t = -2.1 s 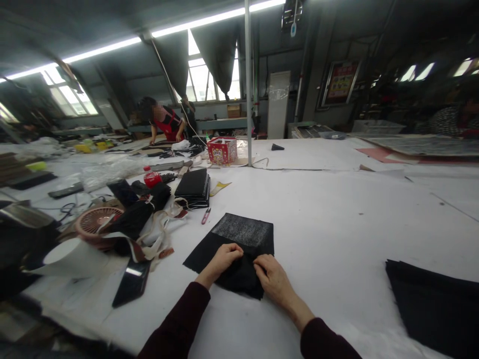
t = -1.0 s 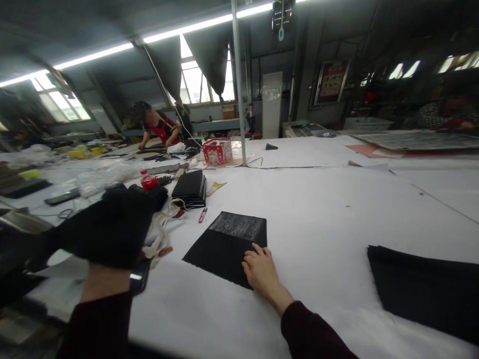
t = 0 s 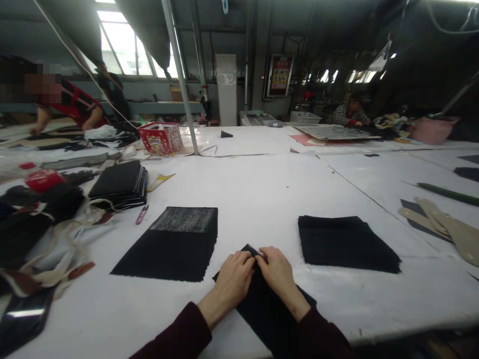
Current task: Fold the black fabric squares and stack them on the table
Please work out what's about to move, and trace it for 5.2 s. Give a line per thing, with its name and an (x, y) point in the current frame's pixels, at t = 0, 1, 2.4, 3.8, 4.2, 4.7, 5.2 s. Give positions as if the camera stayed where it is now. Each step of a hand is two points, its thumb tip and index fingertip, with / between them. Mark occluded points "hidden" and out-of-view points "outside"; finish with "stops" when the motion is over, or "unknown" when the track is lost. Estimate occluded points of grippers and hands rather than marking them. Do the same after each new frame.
black fabric square: (263, 304) (251, 288) (261, 302) (274, 311) (277, 314) (280, 318) (283, 320)
left hand: (253, 272)/(258, 266) (243, 258)/(251, 247) (242, 264)/(253, 250) (261, 277)/(275, 267) (265, 283)/(283, 273) (272, 288)/(286, 277) (281, 295)/(301, 289)
right hand: (260, 256)/(258, 252) (256, 260)/(250, 251) (260, 263)/(253, 255) (296, 294)/(284, 282) (305, 301)/(291, 289) (316, 309)/(301, 296) (321, 314)/(304, 299)

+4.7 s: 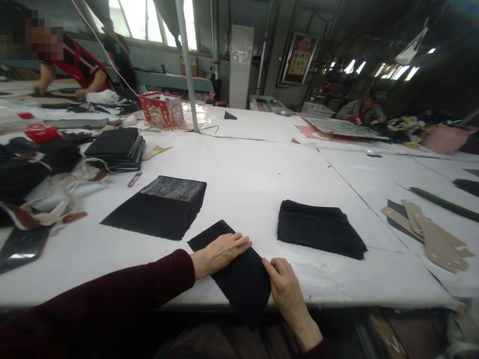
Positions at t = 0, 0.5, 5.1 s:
left hand: (238, 250)/(253, 244) (245, 257)/(263, 254) (133, 254)/(119, 256)

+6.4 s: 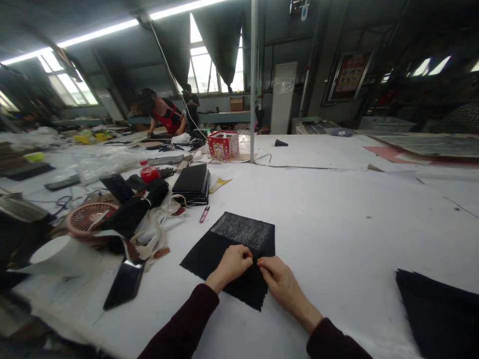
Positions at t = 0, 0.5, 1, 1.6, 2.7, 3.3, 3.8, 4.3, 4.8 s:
black fabric square: (234, 255) hidden hidden outside (314, 351) (312, 351) (313, 353) outside outside
right hand: (264, 268)/(257, 267) (262, 269)/(257, 269) (306, 279)/(294, 283) (323, 302)/(318, 295) (322, 308)/(312, 289) (320, 308)/(311, 290) (319, 308)/(310, 293) (327, 316)/(316, 299) (355, 352)/(339, 328)

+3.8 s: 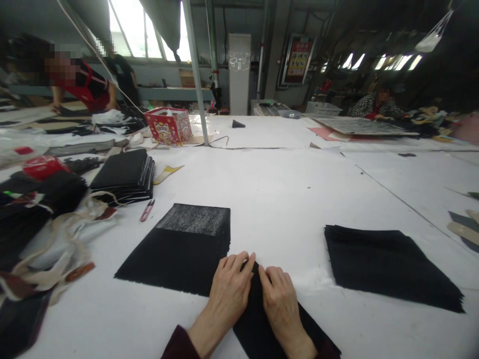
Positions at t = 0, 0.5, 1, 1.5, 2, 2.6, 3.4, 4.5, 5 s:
black fabric square: (260, 319) (267, 338) (277, 354) outside outside outside outside outside (318, 334)
left hand: (249, 274)/(257, 256) (249, 280)/(260, 262) (252, 288)/(268, 270) (261, 295)/(277, 280) (269, 302)/(287, 291) (277, 312)/(299, 303) (291, 326)/(317, 318) (260, 291)/(271, 280) (292, 300)/(282, 304)
right hand: (265, 278)/(258, 266) (271, 283)/(262, 271) (291, 306)/(280, 290) (307, 324)/(294, 304) (317, 334)/(301, 313) (328, 347)/(312, 324) (339, 357)/(322, 335) outside/(320, 332) (318, 344)/(312, 302)

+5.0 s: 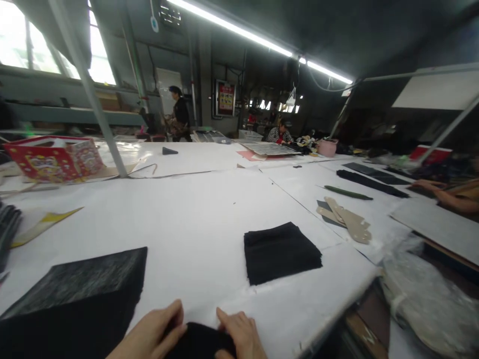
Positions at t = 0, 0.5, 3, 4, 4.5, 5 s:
black fabric square: (201, 344) (284, 270) (280, 251) stops
black fabric square: (75, 304) (75, 304) outside outside outside outside
left hand: (185, 323)/(178, 333) (261, 253)/(261, 255) outside (174, 318)/(177, 320) (172, 311)/(187, 290) (171, 309)/(185, 289)
right hand: (223, 355)/(217, 314) (298, 247)/(287, 246) (127, 321)/(126, 324) (194, 304)/(190, 299) (192, 309)/(185, 297) (191, 309)/(184, 298)

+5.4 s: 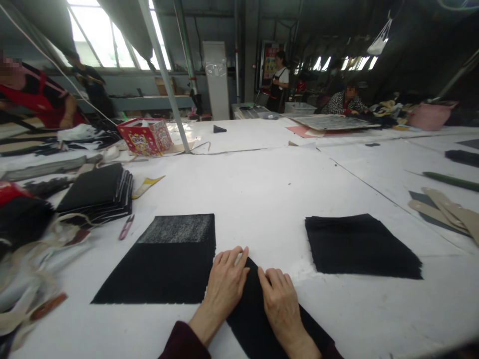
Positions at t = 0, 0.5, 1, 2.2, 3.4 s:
black fabric square: (257, 317) (266, 333) (272, 344) (290, 348) (291, 355)
left hand: (246, 269)/(252, 252) (247, 283)/(260, 267) (251, 292)/(267, 274) (275, 311)/(301, 299) (282, 320)/(321, 317)
right hand: (266, 281)/(258, 269) (272, 289)/(262, 276) (294, 314)/(282, 296) (333, 347)/(316, 325) outside

